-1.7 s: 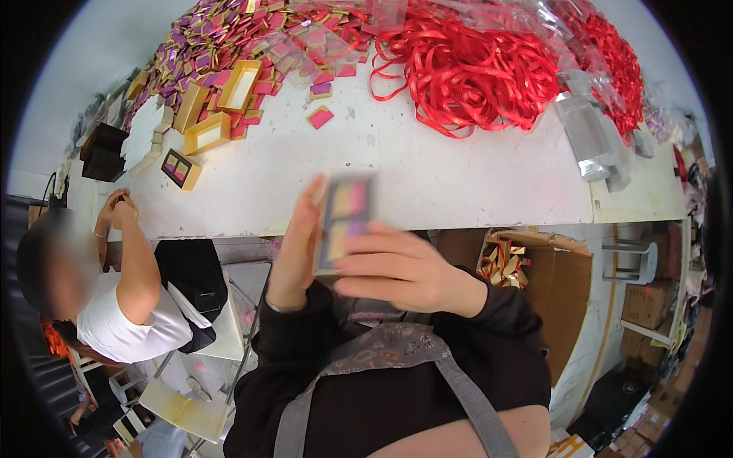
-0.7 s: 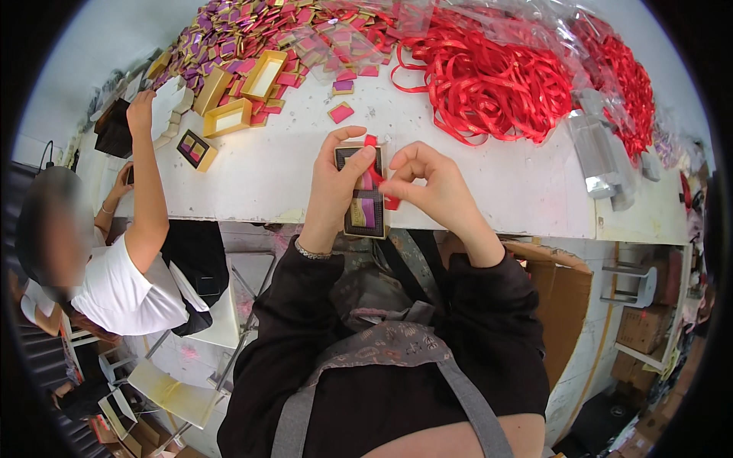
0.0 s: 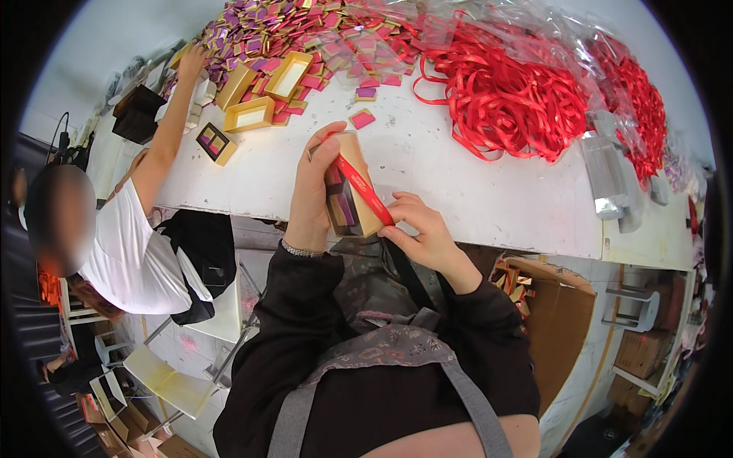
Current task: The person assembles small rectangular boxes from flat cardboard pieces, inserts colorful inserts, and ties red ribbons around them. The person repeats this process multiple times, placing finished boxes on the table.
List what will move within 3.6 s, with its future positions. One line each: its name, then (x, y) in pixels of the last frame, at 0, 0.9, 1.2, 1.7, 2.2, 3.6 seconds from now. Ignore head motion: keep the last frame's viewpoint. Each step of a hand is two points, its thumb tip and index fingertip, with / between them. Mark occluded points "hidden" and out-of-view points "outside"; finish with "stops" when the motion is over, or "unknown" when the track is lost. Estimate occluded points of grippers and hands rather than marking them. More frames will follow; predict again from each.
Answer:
gold box with colorful inserts: (350, 187) (352, 168) (354, 158) (409, 198) hidden hidden
red ribbon loop: (363, 189) (358, 141) (347, 126) (399, 169) hidden hidden
empty gold box tray: (249, 114) (249, 114) (249, 114) (249, 114) (261, 122) (353, 150)
left hand: (319, 131)/(345, 128) (339, 137)/(344, 118) (346, 130)/(331, 123) (405, 185)/(369, 152) (285, 132)/(276, 124) (252, 166)/(232, 145)
right hand: (384, 233)/(383, 217) (378, 221)/(373, 217) (389, 206)/(381, 205) (432, 230)/(451, 197) (521, 256)/(528, 237) (375, 186)/(381, 166)

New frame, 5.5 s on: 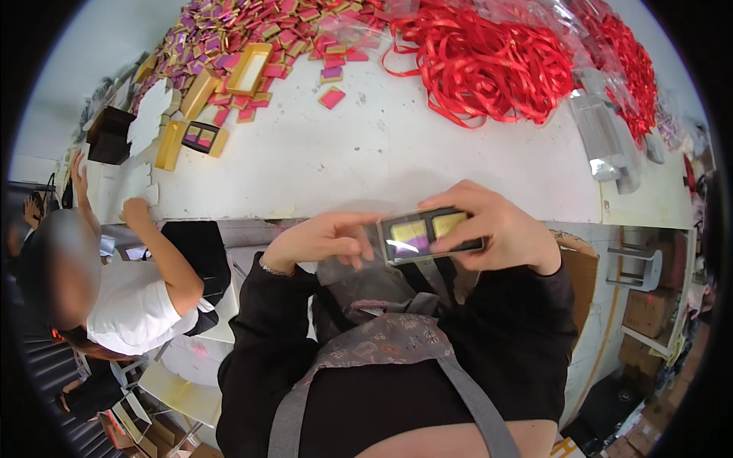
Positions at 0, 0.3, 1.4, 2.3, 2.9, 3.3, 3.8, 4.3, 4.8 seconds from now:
gold box with colorful inserts: (432, 234) (401, 242) (380, 257) (327, 247) (321, 184) (331, 187) (319, 196) (312, 183) (335, 157)
clear plastic sleeve: (372, 243) (392, 246) (382, 256) (341, 250) (343, 188) (343, 187) (325, 190) (321, 178) (333, 152)
red ribbon loop: hidden hidden hidden hidden (362, 148) (352, 178) (335, 191) (324, 145) (358, 190)
left hand: (363, 246)/(384, 220) (384, 228)/(407, 223) (386, 246)/(373, 215) (334, 225)/(331, 191) (336, 165)/(326, 138) (327, 139)/(330, 127) (282, 136)/(316, 133) (311, 148)/(307, 124) (319, 125)/(295, 123)
right hand: (462, 255)/(437, 242) (420, 275)/(417, 214) (393, 218)/(395, 216) (372, 251)/(359, 238) (366, 144)/(368, 150) (386, 223)/(386, 202) (376, 235)/(372, 220) (361, 226)/(350, 216) (372, 195)/(367, 200)

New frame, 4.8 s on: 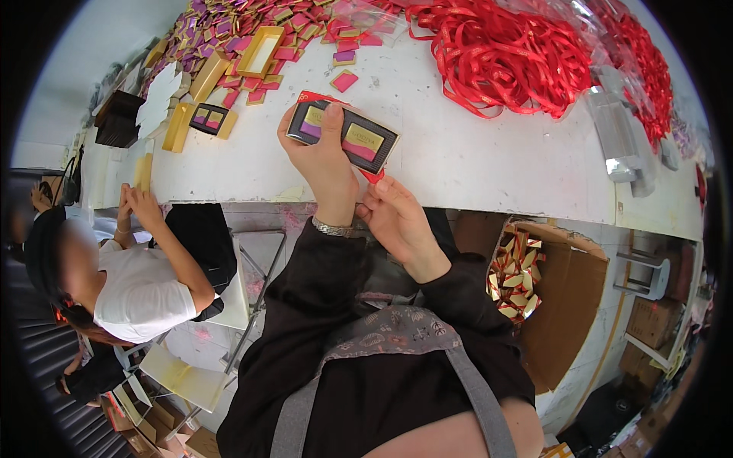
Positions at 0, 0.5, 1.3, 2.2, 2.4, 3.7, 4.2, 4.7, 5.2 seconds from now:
red ribbon loop: (369, 174) (335, 116) hidden hidden hidden hidden hidden hidden hidden
gold box with colorful inserts: (213, 120) (213, 120) (213, 120) (223, 119) (302, 148) (395, 240) (385, 250) (293, 228) (338, 150)
clear plastic sleeve: hidden hidden (321, 102) (225, 196) (269, 174) (395, 238) (386, 250) (293, 228) (338, 150)
red ribbon loop: hidden hidden (371, 39) (371, 39) (371, 39) (371, 39) (371, 39) (371, 39) (389, 124)
left hand: (330, 105)/(305, 104) (358, 126)/(308, 118) (348, 115)/(321, 76) (250, 215)/(208, 192) (290, 204)/(254, 155) (397, 218)/(386, 191) (381, 237)/(372, 204) (296, 223)/(317, 197) (336, 136)/(318, 105)
right hand: (383, 180)/(377, 184) (385, 190)/(397, 190) (484, 198)/(486, 168) (244, 130)/(236, 103) (356, 172)/(320, 129) (403, 195)/(398, 186) (395, 242)/(384, 213) (322, 252)/(305, 240) (372, 87)/(372, 91)

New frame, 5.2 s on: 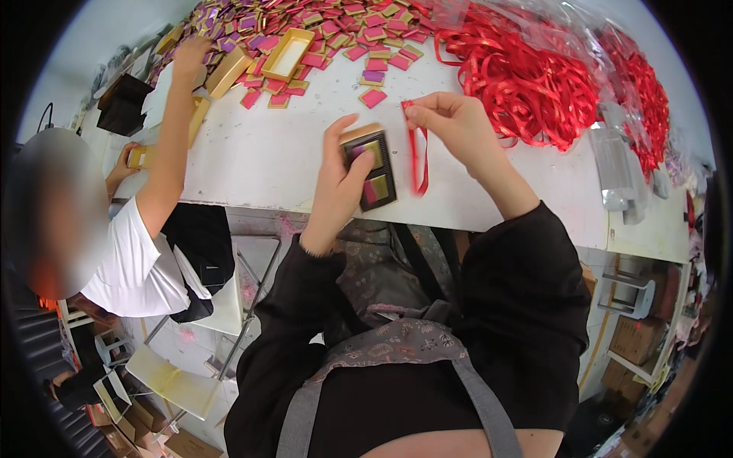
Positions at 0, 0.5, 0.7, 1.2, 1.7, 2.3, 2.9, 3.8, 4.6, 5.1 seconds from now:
gold box with colorful inserts: (369, 167) (418, 134) (418, 134) (418, 134) (418, 134) (418, 134) (418, 134) (390, 200) (382, 198) (384, 154)
clear plastic sleeve: (369, 167) (418, 134) (418, 134) (418, 134) (418, 134) (418, 134) (418, 134) (390, 200) (382, 198) (384, 154)
red ribbon loop: (417, 147) (411, 108) (411, 108) (411, 108) (411, 108) (411, 108) (411, 108) (397, 186) (392, 158) (371, 102)
left hand: (369, 154)/(351, 120) (432, 163)/(402, 109) (448, 341)/(469, 257) (495, 389)/(454, 325) (392, 291)/(407, 281) (438, 304)/(451, 304) (438, 294)/(450, 289) (375, 166)/(387, 158) (399, 193)/(366, 124) (385, 131)/(366, 104)
right hand: (408, 110)/(405, 113) (503, 152)/(487, 117) (453, 298)/(413, 284) (454, 396)/(403, 391) (461, 292)/(453, 256) (393, 292)/(379, 308) (385, 319)/(388, 333) (404, 228)/(417, 192) (395, 246)/(391, 232) (411, 211)/(400, 207)

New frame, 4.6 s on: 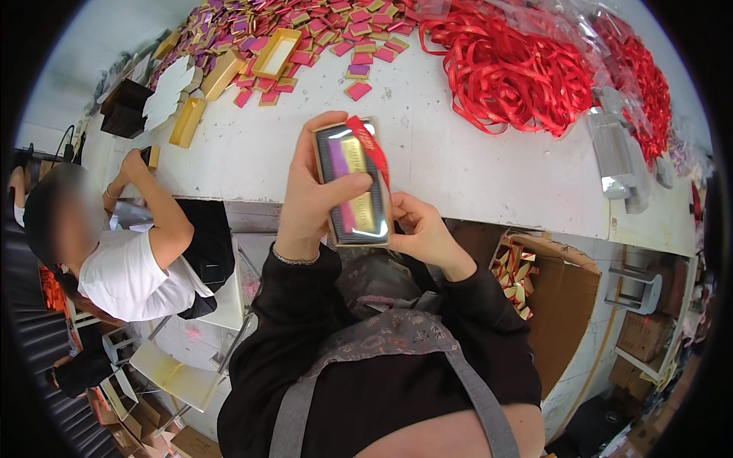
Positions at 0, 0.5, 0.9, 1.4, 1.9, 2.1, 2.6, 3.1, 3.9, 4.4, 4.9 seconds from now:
gold box with colorful inserts: (353, 183) (358, 142) (354, 140) (352, 144) (353, 147) (365, 158) (465, 235) hidden hidden hidden hidden
clear plastic sleeve: (353, 183) (358, 142) (354, 140) (352, 144) (353, 147) (365, 158) (465, 235) hidden hidden hidden hidden
red ribbon loop: (370, 147) (348, 93) (385, 181) (383, 185) (393, 181) (358, 130) (451, 227) hidden hidden hidden hidden
clear plastic sleeve: hidden hidden hidden hidden hidden hidden hidden hidden (302, 159) (258, 161) (324, 169)
left hand: (371, 179)/(341, 114) (358, 120)/(342, 95) (341, 121)/(335, 104) (345, 126)/(312, 114) (349, 133)/(309, 120) (362, 141)/(317, 127) (419, 207)/(392, 169) (403, 178)/(403, 164) (284, 151)/(308, 134) (262, 152)/(262, 134) (286, 142)/(312, 136)
right hand: (379, 235)/(375, 221) (392, 199)/(382, 195) (403, 190)/(389, 192) (399, 190)/(391, 198) (402, 187)/(401, 195) (408, 182)/(409, 195) (487, 258)/(490, 226) (560, 137)/(587, 130) (560, 317)/(552, 310) (553, 450)/(575, 455) (461, 192)/(498, 158)

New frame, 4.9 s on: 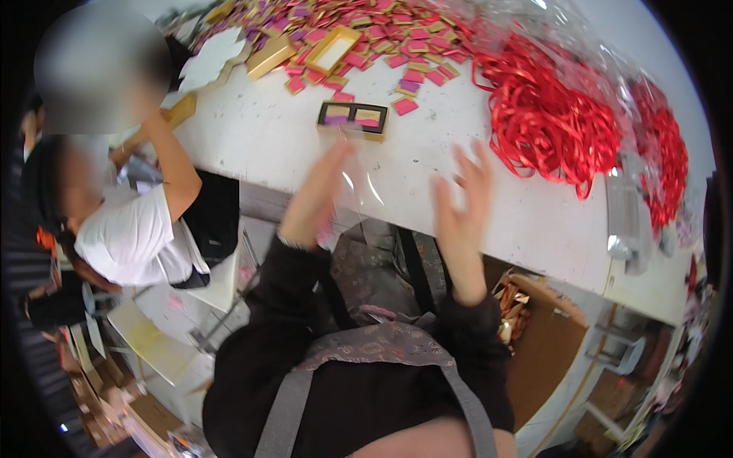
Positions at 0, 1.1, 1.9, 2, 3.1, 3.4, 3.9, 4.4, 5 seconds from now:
clear plastic sleeve: (357, 174) (327, 127) (433, 221) (428, 232) (400, 224) (395, 224) (421, 207) (458, 190) (367, 183)
gold box with colorful inserts: (353, 119) (387, 174) (429, 230) (424, 245) (402, 223) (397, 223) (424, 208) (462, 191) (368, 183)
red ribbon loop: hidden hidden hidden hidden hidden hidden (602, 137) (473, 150) (382, 186)
left hand: (328, 138)/(353, 139) (296, 133)/(340, 110) (425, 231)/(417, 187) (424, 237)/(423, 200) (396, 209)/(412, 194) (399, 213)/(403, 186) (431, 187)/(421, 138) (492, 182)/(468, 140) (346, 123)/(373, 119)
right hand: (489, 226)/(528, 203) (380, 208)/(421, 162) (445, 216)/(454, 198) (437, 223)/(441, 207) (395, 304)/(392, 294) (540, 154)/(545, 154) (611, 96)/(606, 84) (466, 137)/(466, 115) (403, 237)/(399, 233)

